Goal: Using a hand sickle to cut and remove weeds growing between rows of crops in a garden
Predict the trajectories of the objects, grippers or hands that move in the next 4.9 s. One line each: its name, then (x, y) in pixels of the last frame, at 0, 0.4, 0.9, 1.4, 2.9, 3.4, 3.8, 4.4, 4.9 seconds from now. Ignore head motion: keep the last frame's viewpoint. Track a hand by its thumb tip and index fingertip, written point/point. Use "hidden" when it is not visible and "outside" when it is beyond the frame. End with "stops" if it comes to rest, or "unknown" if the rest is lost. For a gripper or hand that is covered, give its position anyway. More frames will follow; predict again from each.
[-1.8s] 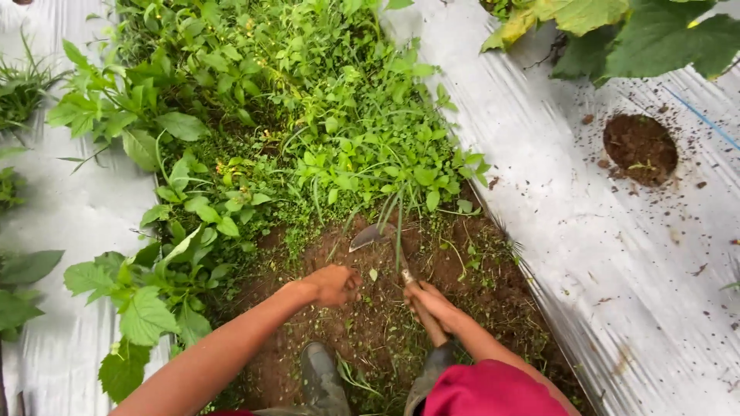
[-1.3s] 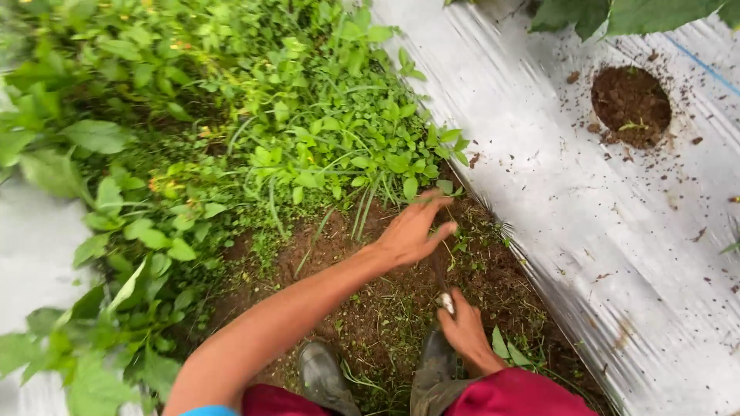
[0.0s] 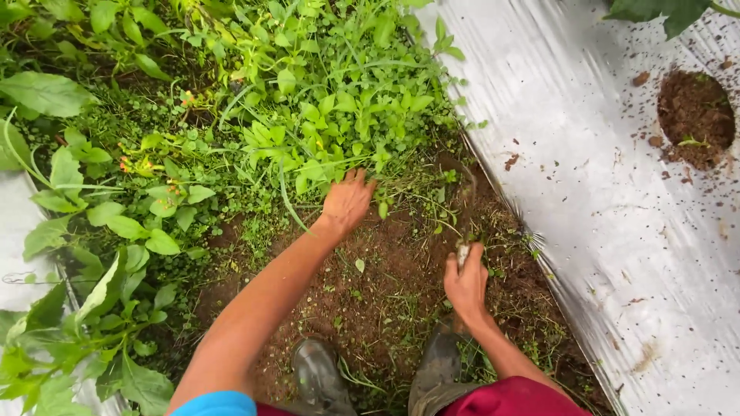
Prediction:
hand sickle with wooden handle: (465, 237) (498, 227) (472, 256) (490, 243) (387, 251) (406, 230) (407, 227) (382, 203) (401, 241)
bunch of leafy green weeds: (330, 139) (330, 139) (330, 139) (330, 139) (329, 137) (357, 124) (335, 117) (317, 126) (287, 157)
left hand: (362, 193)/(368, 185) (459, 174)/(437, 141) (433, 191)/(412, 178) (392, 189)/(395, 189) (353, 182)/(349, 151) (377, 157)/(393, 141) (348, 152)/(355, 155) (323, 161)/(335, 159) (281, 192)/(300, 183)
right hand: (453, 257)/(458, 252) (478, 249)/(484, 250) (467, 279)/(469, 281) (489, 272)/(489, 259) (370, 246)/(360, 252) (389, 224)/(382, 227) (389, 218)/(383, 220) (365, 200)/(359, 207) (383, 238)/(376, 245)

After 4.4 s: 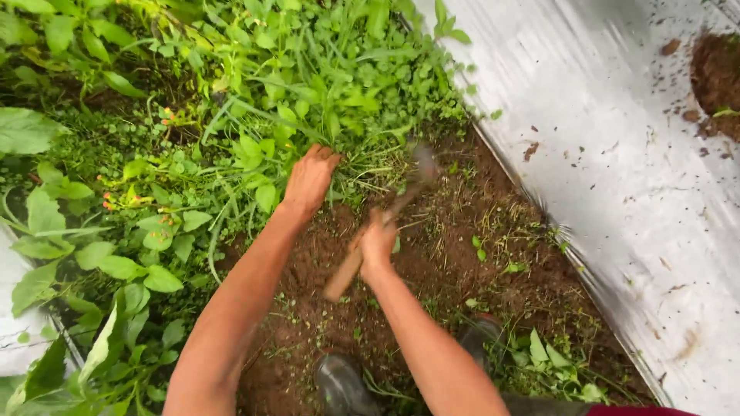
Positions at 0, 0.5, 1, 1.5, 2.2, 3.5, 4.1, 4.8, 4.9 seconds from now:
hand sickle with wooden handle: (393, 211) (417, 249) (427, 251) (432, 264) (412, 286) (391, 303) (399, 312) (367, 238) (389, 235)
bunch of leafy green weeds: (312, 133) (285, 173) (260, 191) (266, 205) (330, 220) (310, 243) stops
left hand: (323, 171)/(335, 166) (282, 209)/(302, 198) (263, 223)/(271, 212) (277, 249)/(274, 235) (331, 246)/(319, 231) (502, 226)/(466, 198) (362, 218)/(380, 212) (329, 162)/(331, 158) (309, 165)/(312, 164)
right hand: (375, 211)/(369, 219) (398, 248)/(391, 255) (410, 249)/(404, 251) (413, 264)/(407, 271) (394, 290)/(388, 297) (378, 320)/(389, 315) (385, 317)/(378, 317) (352, 248)/(351, 255) (369, 240)/(364, 247)

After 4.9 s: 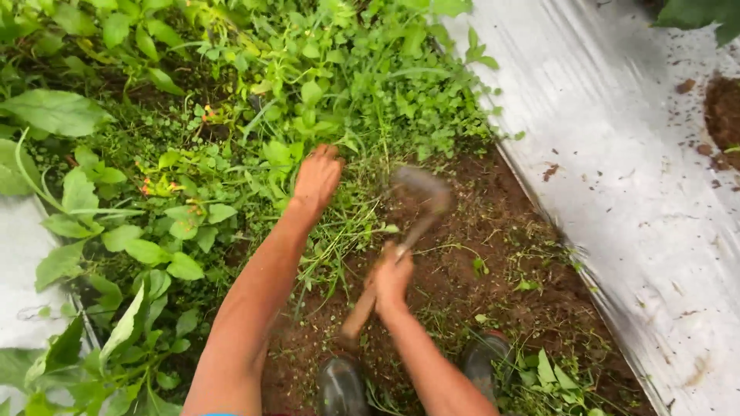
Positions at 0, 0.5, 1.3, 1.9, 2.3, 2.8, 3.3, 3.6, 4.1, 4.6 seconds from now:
hand sickle with wooden handle: (408, 242) (425, 227) (369, 300) (419, 250) (416, 243) (399, 294) (396, 280) (386, 302) (462, 217) (529, 249)
bunch of leafy green weeds: (330, 237) (314, 227) (301, 235) (289, 265) (293, 265) (300, 262) (301, 262) (308, 260) (351, 270) (368, 274)
left hand: (332, 169)/(335, 169) (305, 233)/(311, 234) (305, 231)/(313, 230) (305, 296)/(316, 293) (311, 293)/(323, 290) (314, 292)/(328, 288) (320, 292)/(331, 291) (324, 283)/(334, 281) (394, 294)/(385, 244) (394, 288)/(399, 256)
right hand: (388, 245)/(382, 251) (407, 231)/(402, 235) (360, 306)/(356, 312) (405, 255)/(402, 259) (400, 245)/(397, 248) (386, 306)/(382, 312) (383, 291)/(381, 294) (376, 313)/(372, 318) (457, 239)/(459, 240) (537, 278)/(534, 262)

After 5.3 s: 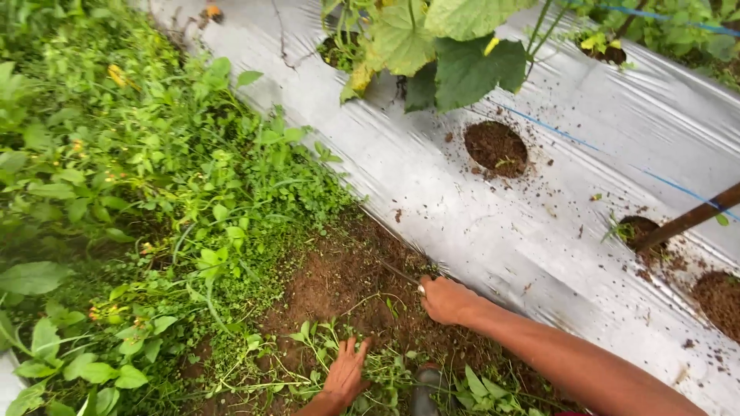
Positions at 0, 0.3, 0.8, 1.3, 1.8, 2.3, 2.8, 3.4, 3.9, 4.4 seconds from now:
hand sickle with wooden handle: (409, 280) (406, 280) (406, 277) (404, 278) (414, 269) (411, 272) (406, 270) (409, 273) (415, 272) (424, 285)
bunch of leafy green weeds: (353, 364) (382, 362) (342, 330) (342, 317) (358, 312) (360, 312) (361, 309) (358, 311) (358, 300) (368, 276)
left hand: (368, 383)/(369, 339) (388, 372)/(376, 328) (331, 335)/(347, 291) (326, 320)/(336, 288) (342, 317)/(344, 282) (343, 320)/(343, 282) (345, 315)/(342, 281) (340, 319)/(338, 284) (340, 315)/(330, 285) (361, 282)/(343, 253)

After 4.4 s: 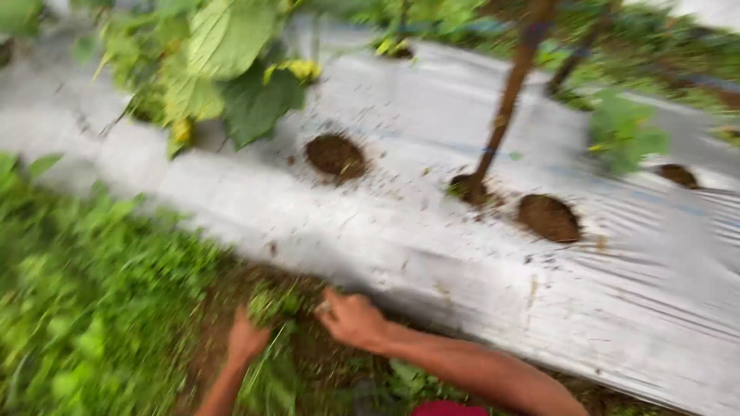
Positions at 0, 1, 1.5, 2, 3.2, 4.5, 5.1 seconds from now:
hand sickle with wooden handle: (318, 304) (349, 337) (351, 347) (344, 339) (332, 329) (328, 337) (328, 338)
bunch of leafy green weeds: (273, 318) (282, 333) (286, 338) (282, 340) (257, 368) stops
left hand: (268, 328)/(239, 306) (294, 369)/(284, 366) (286, 386)/(284, 372) (291, 371)/(287, 371) (228, 295)/(225, 284) (195, 283)/(188, 265) (230, 270)/(202, 269)
right hand: (318, 312)/(322, 297) (357, 361)/(359, 350) (356, 366)/(360, 350) (344, 357)/(352, 349) (331, 351)/(339, 347) (324, 355)/(334, 345) (328, 354)/(333, 351)

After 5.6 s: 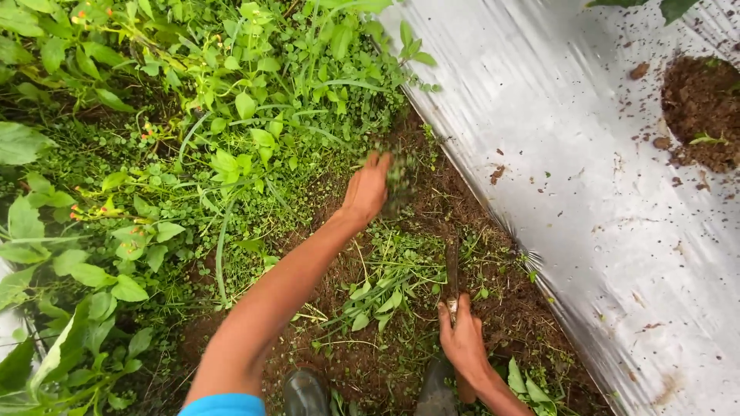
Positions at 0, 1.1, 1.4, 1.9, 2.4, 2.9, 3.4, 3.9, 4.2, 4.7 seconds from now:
hand sickle with wooden handle: (452, 289) (454, 292) (447, 270) (344, 208) (375, 198) (329, 215) (350, 188) (354, 168) (353, 196) (375, 184)
tuft of grass and broadleaf weeds: (257, 144) (257, 144) (281, 133) (271, 139) (257, 157) (244, 173) (252, 157) (257, 165) (254, 178) (256, 182)
left hand: (370, 180)/(385, 158) (348, 185)/(364, 156) (315, 151)/(319, 141) (304, 156)/(314, 153) (282, 183)/(294, 180) (263, 201)/(275, 196) (274, 172)/(293, 133) (283, 178)/(289, 174) (279, 199)/(288, 194) (283, 203)/(292, 201)
right hand: (444, 309)/(445, 304) (446, 313)/(447, 313) (431, 289)/(431, 301) (319, 215)/(324, 222) (343, 208)/(356, 208) (313, 231)/(339, 221) (337, 204)/(346, 196) (335, 183)/(343, 178) (331, 211)/(339, 212) (363, 195)/(365, 191)

